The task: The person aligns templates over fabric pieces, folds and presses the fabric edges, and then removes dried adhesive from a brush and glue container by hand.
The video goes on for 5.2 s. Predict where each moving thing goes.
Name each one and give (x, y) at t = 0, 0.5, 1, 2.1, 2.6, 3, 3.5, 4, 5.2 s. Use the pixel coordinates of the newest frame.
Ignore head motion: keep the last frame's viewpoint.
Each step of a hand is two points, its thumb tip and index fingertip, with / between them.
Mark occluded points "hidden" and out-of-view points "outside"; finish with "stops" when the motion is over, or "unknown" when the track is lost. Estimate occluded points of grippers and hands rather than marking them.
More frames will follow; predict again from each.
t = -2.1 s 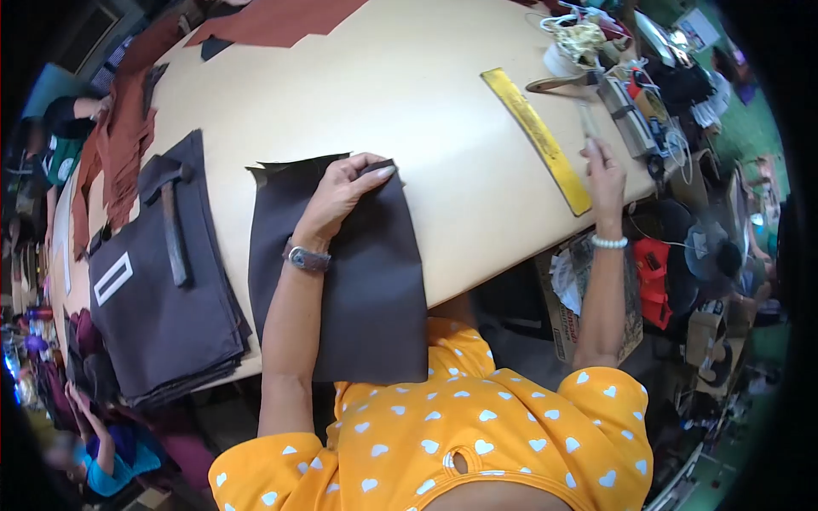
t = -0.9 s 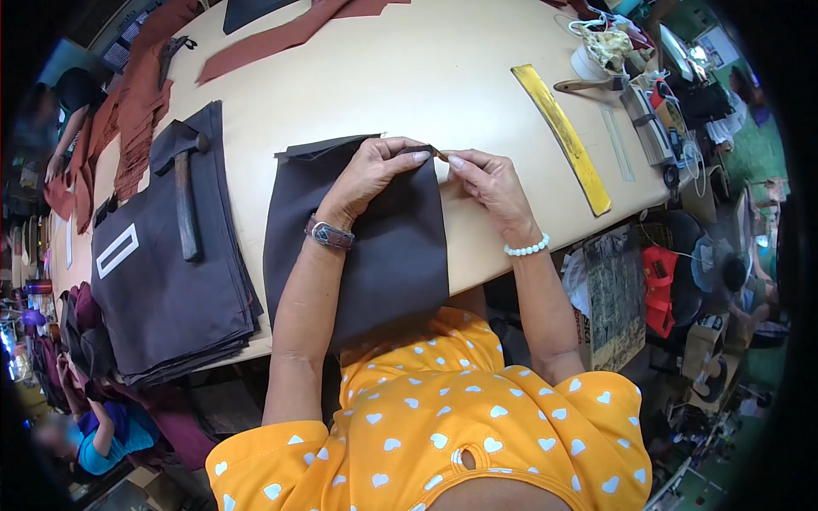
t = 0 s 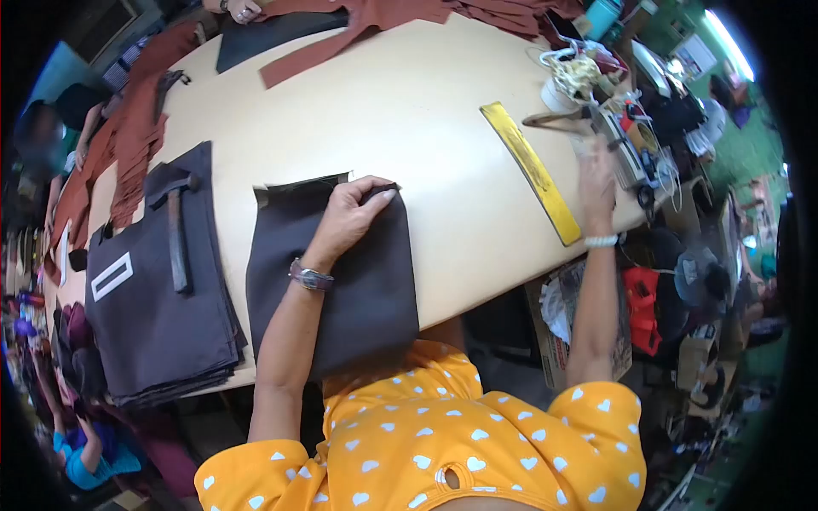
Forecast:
dark brown fabric panel: (343, 275) (371, 266) (373, 264) (374, 262) (373, 278) (387, 281) (395, 273) (395, 284) (395, 284)
yellow strip template: (533, 170) (533, 170) (533, 170) (533, 170) (533, 170) (533, 170) (533, 170) (534, 154) (363, 267)
small black thread snips: (559, 187) (607, 187) stops
left hand: (390, 193)/(396, 190) (290, 254)/(263, 242) (308, 283)/(300, 284) (325, 267)/(298, 236) (259, 321)/(255, 285) (274, 315)/(248, 287) (374, 299)/(344, 260) (371, 285)/(340, 247) (353, 290)/(330, 256)
right hand: (581, 151)/(598, 137) (430, 208)/(452, 161) (340, 265)/(332, 231) (369, 234)/(364, 210) (514, 203)/(511, 192) (534, 210)/(538, 188) (524, 256)/(543, 236) (573, 201)/(582, 197) (464, 154)/(466, 129)

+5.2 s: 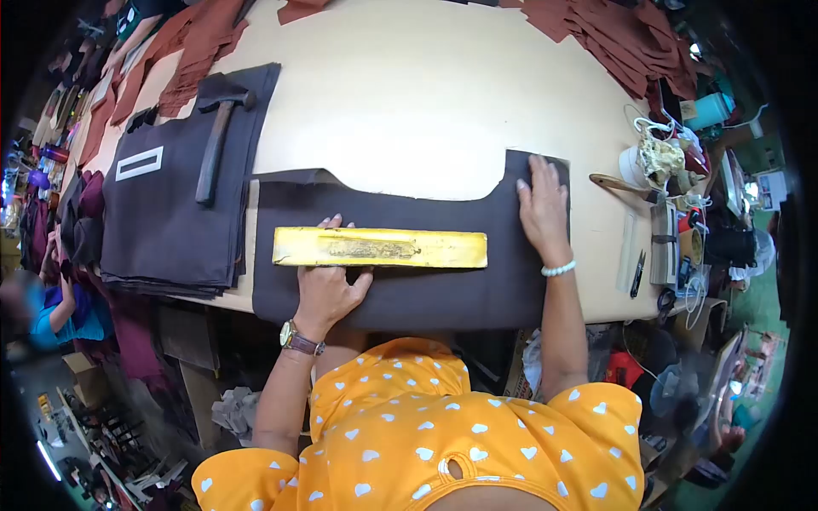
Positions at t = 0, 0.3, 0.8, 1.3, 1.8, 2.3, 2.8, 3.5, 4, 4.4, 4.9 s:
yellow strip template: (381, 248) (377, 248) (372, 250) (389, 237) (419, 225) (407, 236) (403, 227) stops
left hand: (362, 266)/(353, 227) (363, 268)/(353, 228) (364, 267)/(356, 230) (362, 265)/(348, 240) (344, 250)/(317, 208) (328, 258)/(300, 218) (327, 253)/(305, 220) (329, 255)/(306, 221) (330, 255)/(307, 221) (330, 255)/(310, 222) (330, 255)/(315, 224)
right hand: (522, 183)/(535, 159) (512, 198)/(529, 168) (465, 260)/(504, 229) (469, 265)/(480, 238) (500, 249)/(508, 219) (519, 250)/(538, 229) (516, 252)/(533, 229) (516, 252)/(531, 228) (515, 252)/(529, 228) (516, 251)/(530, 229) (511, 251)/(519, 232)

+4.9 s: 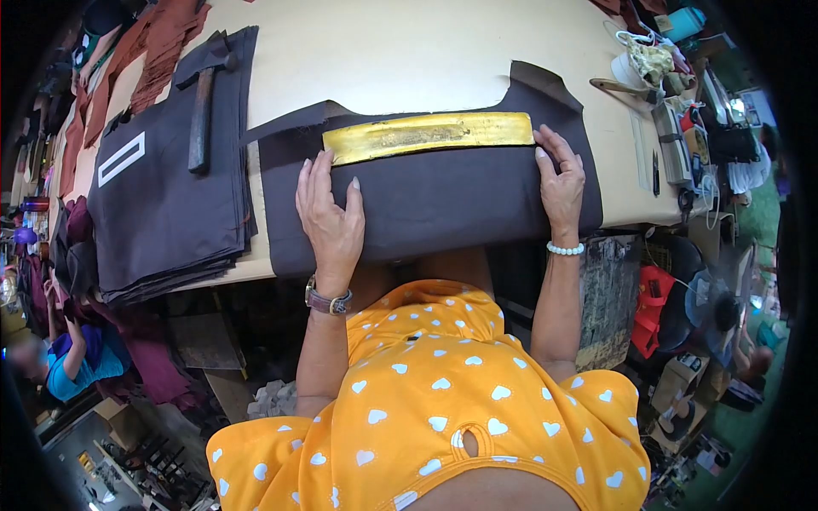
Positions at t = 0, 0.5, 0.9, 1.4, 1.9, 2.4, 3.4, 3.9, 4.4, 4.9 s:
white slotted rectangular frame: (640, 152) (640, 152) (640, 152) (640, 152) (640, 152) (639, 148) (632, 98) (525, 135) (441, 172) (433, 169)
right hand: (540, 150)/(542, 131) (533, 152)/(528, 141) (532, 153)/(527, 142) (509, 151)/(517, 136) (647, 181)/(652, 177) (645, 180)/(648, 180) (665, 156)/(681, 145) (587, 144)/(590, 119) (502, 160)/(508, 134) (496, 158)/(505, 134)

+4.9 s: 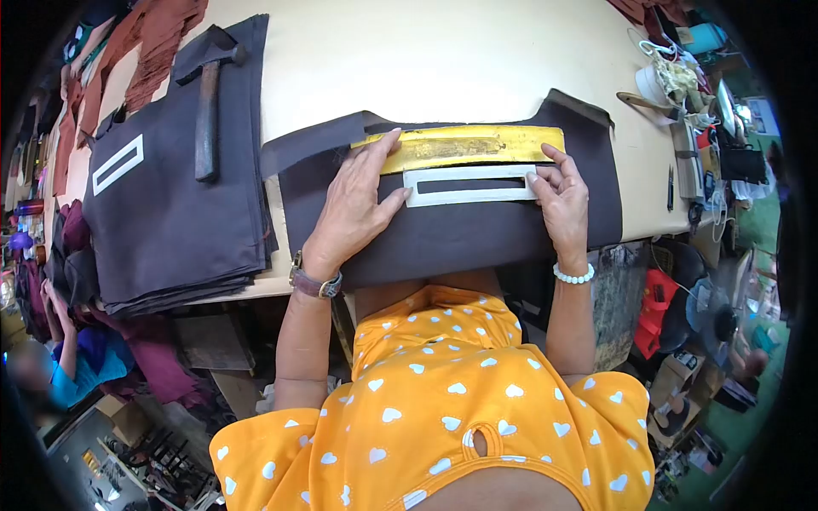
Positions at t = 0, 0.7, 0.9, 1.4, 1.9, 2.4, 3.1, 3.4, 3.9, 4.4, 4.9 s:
yellow strip template: (458, 146) (461, 146) (463, 146) (469, 144) (470, 146) (468, 146) (473, 148) (473, 148) (473, 148) (473, 148) (499, 142)
left hand: (403, 192)/(395, 130) (405, 192)/(398, 129) (407, 192)/(400, 130) (403, 193)/(400, 132) (407, 193)/(400, 135) (407, 191)/(402, 135) (410, 212)/(424, 190) (410, 229)/(418, 190) (412, 231)/(419, 190) (399, 234)/(399, 199) (349, 194)/(321, 164)
right hand: (530, 176)/(539, 150) (530, 173)/(541, 146) (537, 176)/(551, 148) (540, 184)/(559, 162) (537, 182)/(558, 159) (537, 182)/(560, 158) (462, 198)/(487, 162) (415, 244)/(450, 171) (523, 196)/(565, 165) (528, 209)/(540, 175) (518, 163)/(524, 136)

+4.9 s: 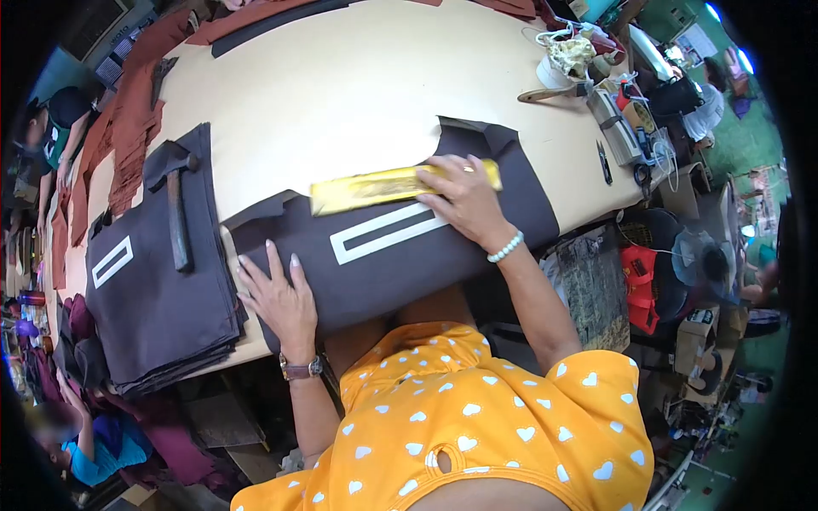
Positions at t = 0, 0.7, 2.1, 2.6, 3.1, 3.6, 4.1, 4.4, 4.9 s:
dark brown fabric panel: (396, 249) (386, 249) (146, 284) (158, 285) (153, 277) stops
yellow strip template: (404, 187) (548, 144) (548, 144) (548, 144) (548, 144) (548, 144) (547, 146) (527, 143) (518, 171)
white slotted rectangular frame: (390, 231) (388, 230) (104, 261) stops
hammer: (176, 212) (176, 212) hidden hidden (204, 173) (172, 222) (172, 214) stops
left hand: (293, 263)/(267, 243) (286, 264)/(265, 246) (79, 287)/(52, 286) (138, 225)/(123, 222) (161, 226)/(136, 217) (148, 228)/(130, 215) (144, 226)/(128, 210) (151, 217)/(124, 201) (490, 225)/(483, 161)
right hand: (423, 199)/(424, 173) (510, 156)/(528, 149) (172, 195)/(158, 154) (192, 181)/(196, 150) (186, 159)/(198, 124) (152, 232)/(154, 207) (491, 132)/(515, 116) (542, 177)/(565, 157) (530, 194)/(552, 162)

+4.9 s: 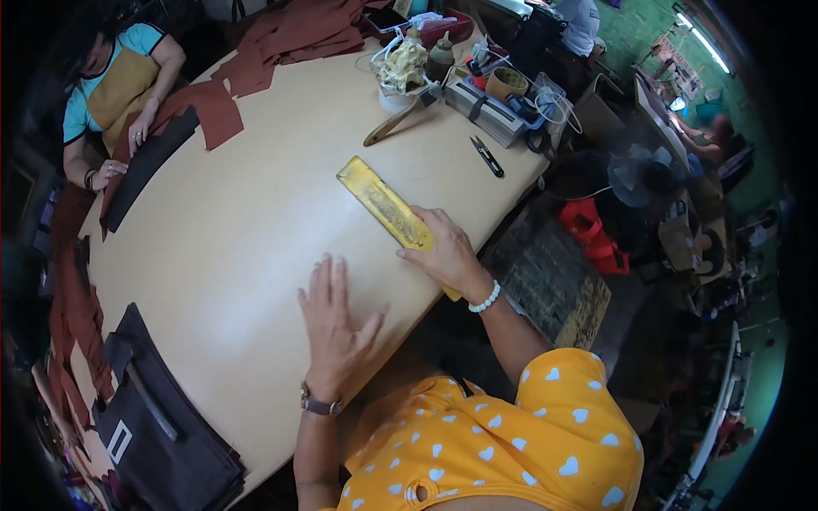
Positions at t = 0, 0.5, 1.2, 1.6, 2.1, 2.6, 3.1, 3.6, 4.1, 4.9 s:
yellow strip template: (399, 221) (414, 229) (381, 254) (379, 258) (378, 266) (363, 273) (433, 266) (535, 195) (526, 151) (521, 155)
large black scissors: (538, 141) (538, 141) (537, 134) (544, 188) (421, 246) (365, 276) (438, 276) (536, 195) (533, 142) (529, 143)
left hand: (376, 309)/(337, 259) (418, 291)/(384, 240) (375, 298)/(351, 262) (371, 300)/(354, 268) (375, 303)/(366, 269) (372, 290)/(364, 269) (392, 299)/(392, 283) (384, 303)/(377, 285) (387, 304)/(378, 287) (389, 307)/(380, 288)
right hand: (408, 251)/(415, 206) (428, 250)/(431, 215) (524, 143)/(549, 128) (533, 204)/(547, 185) (421, 300)/(441, 234) (381, 318)/(401, 258) (454, 300)/(447, 263) (540, 207)/(539, 189) (540, 135)/(538, 136) (488, 137)/(488, 127)

